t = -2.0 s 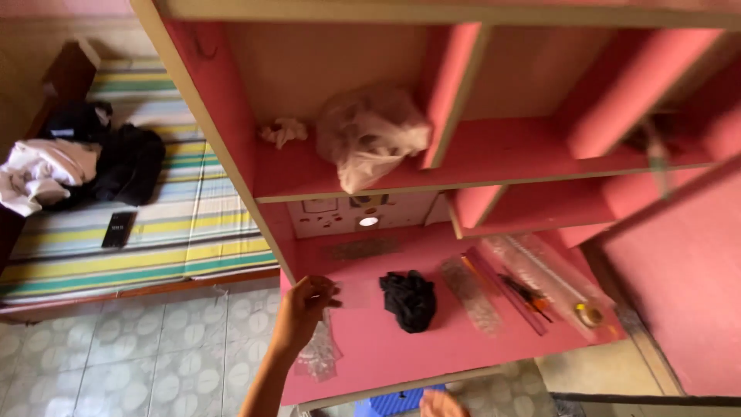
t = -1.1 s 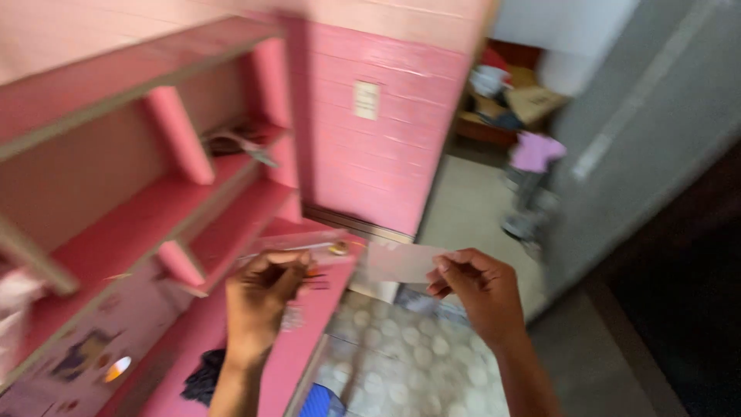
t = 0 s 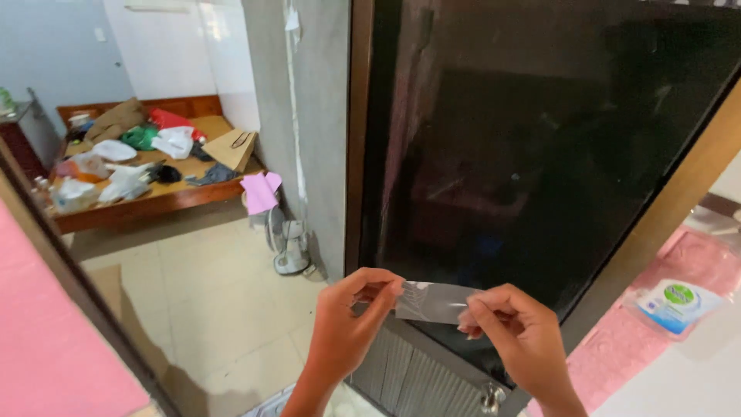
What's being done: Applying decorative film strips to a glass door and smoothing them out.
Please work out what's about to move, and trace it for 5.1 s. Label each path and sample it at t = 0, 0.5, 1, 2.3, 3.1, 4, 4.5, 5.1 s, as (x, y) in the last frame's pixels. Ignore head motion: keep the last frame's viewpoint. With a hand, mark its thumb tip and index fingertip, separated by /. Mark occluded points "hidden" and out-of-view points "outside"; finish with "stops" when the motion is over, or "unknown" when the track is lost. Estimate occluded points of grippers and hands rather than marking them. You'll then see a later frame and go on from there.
frosted film strip with small leaf print: (440, 303) (408, 194) (392, 144) (693, 51) (713, 37) (716, 33) (721, 32) (722, 30)
left hand: (396, 286)/(403, 286) (378, 178)/(383, 183) (375, 132)/(379, 134) (659, 26)/(651, 29) (675, 4)/outside (676, 89)/(706, 37) (679, 87)/(711, 34) (684, 88)/(714, 33)
right hand: (476, 306)/(467, 308) (443, 205)/(441, 197) (423, 157)/(422, 155) outside outside (738, 67)/outside (736, 69)/outside (736, 67)/outside

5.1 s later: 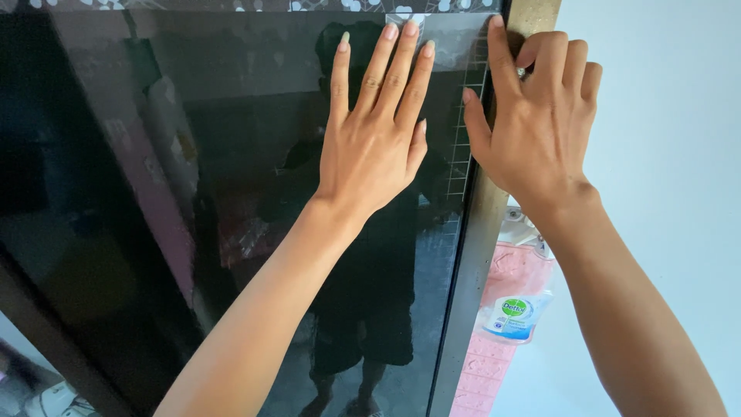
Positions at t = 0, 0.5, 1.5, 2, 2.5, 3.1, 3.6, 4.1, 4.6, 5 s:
clear Dettol spray bottle: (518, 287) (518, 287) (518, 287) (518, 287) (518, 287) (537, 290) (541, 339) (420, 354) outside outside
left hand: (432, 115)/(435, 45) (431, 116)/(436, 46) (428, 117)/(428, 46) (424, 116)/(428, 49) (407, 136)/(410, 80) (307, 400)/(286, 346) outside/(193, 398) outside outside outside
right hand: (469, 83)/(496, 21) (469, 84)/(496, 23) (468, 98)/(496, 36) (468, 100)/(501, 36) (517, 158)/(550, 108) (541, 264)/(573, 256) (537, 288)/(558, 266) (459, 223)/(462, 234) outside outside

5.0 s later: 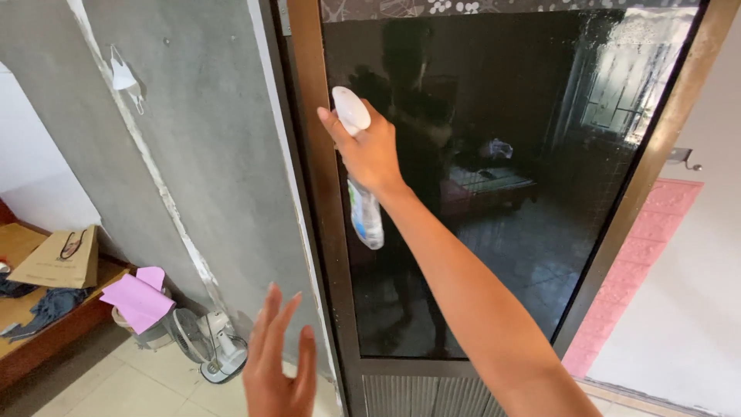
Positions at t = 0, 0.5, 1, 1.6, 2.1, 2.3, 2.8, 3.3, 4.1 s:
clear Dettol spray bottle: (361, 180) (610, 183) (725, 209) (675, 217) stops
left hand: (308, 332)/(296, 295) (398, 309)/(395, 280) (551, 266)/(546, 242) (526, 304)/(515, 280) outside outside unknown
right hand: (322, 113)/(334, 126) (642, 106)/(640, 133) outside (703, 159)/(707, 150) outside outside unknown

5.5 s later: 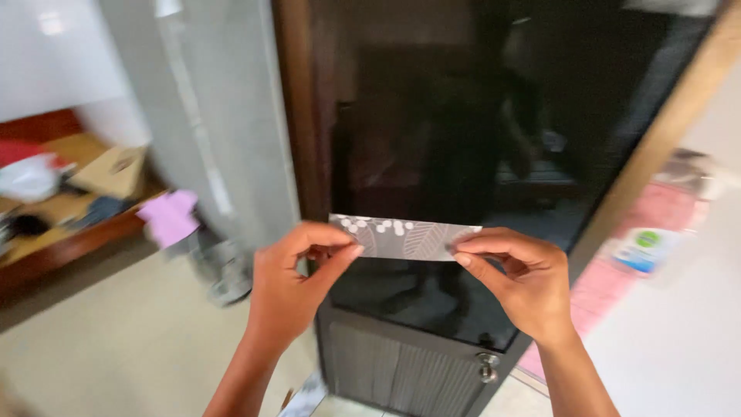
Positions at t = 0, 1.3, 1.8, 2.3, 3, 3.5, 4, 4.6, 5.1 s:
long film strip with leaves and berries: (405, 239) (561, 3) outside outside stops
left hand: (355, 250)/(350, 248) outside (535, 10)/outside (540, 49)/outside (540, 46)/outside (540, 47)/outside (536, 49)/outside (529, 50)/outside (523, 50)/outside
right hand: (460, 261)/(462, 250) outside (625, 1)/outside (607, 28)/outside (610, 28)/outside (611, 28)/outside (620, 28)/outside (606, 38)/(621, 1) (602, 39)/(618, 2)

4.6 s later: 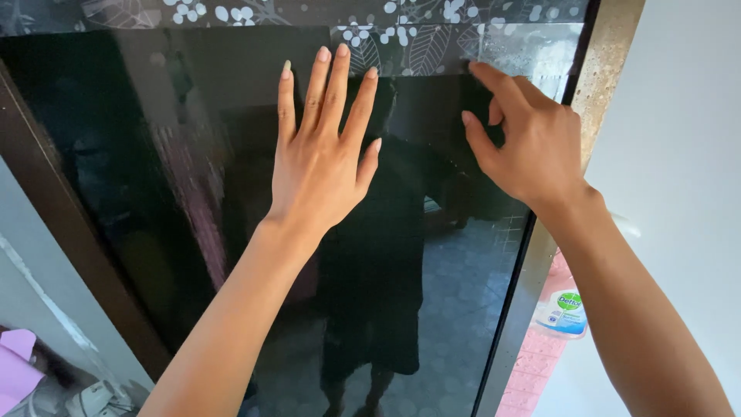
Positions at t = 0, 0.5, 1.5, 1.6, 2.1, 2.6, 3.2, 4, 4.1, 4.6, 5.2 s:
left hand: (382, 136)/(376, 70) (375, 138)/(373, 73) (376, 138)/(374, 74) (377, 138)/(375, 74) (375, 141)/(374, 75) (354, 181)/(340, 113) outside unknown
right hand: (469, 112)/(473, 70) (465, 114)/(471, 71) (466, 118)/(472, 72) (466, 118)/(472, 72) (462, 128)/(476, 71) (445, 198)/(461, 128) outside unknown

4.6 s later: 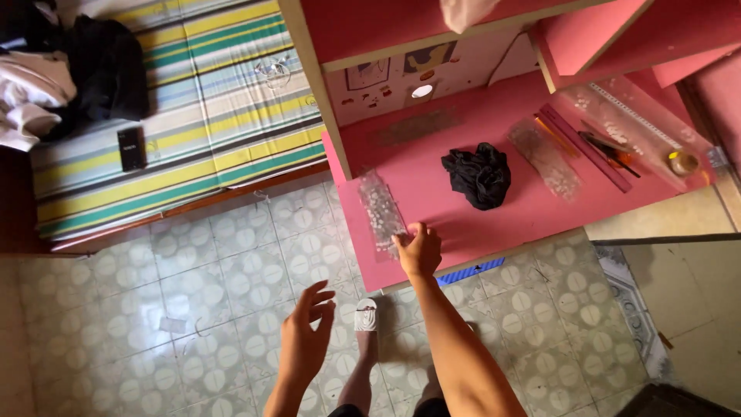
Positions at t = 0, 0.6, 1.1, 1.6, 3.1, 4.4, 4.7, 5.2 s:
short film strip with white berries: (390, 227) (396, 219) (429, 222) (600, 314) hidden hidden hidden hidden
left hand: (330, 308)/(330, 286) (345, 295)/(346, 277) (358, 297)/(361, 279) (585, 302)/(574, 267) unknown
right hand: (395, 237)/(409, 233) (413, 234)/(414, 233) (441, 235)/(440, 234) (640, 327)/(626, 310) unknown

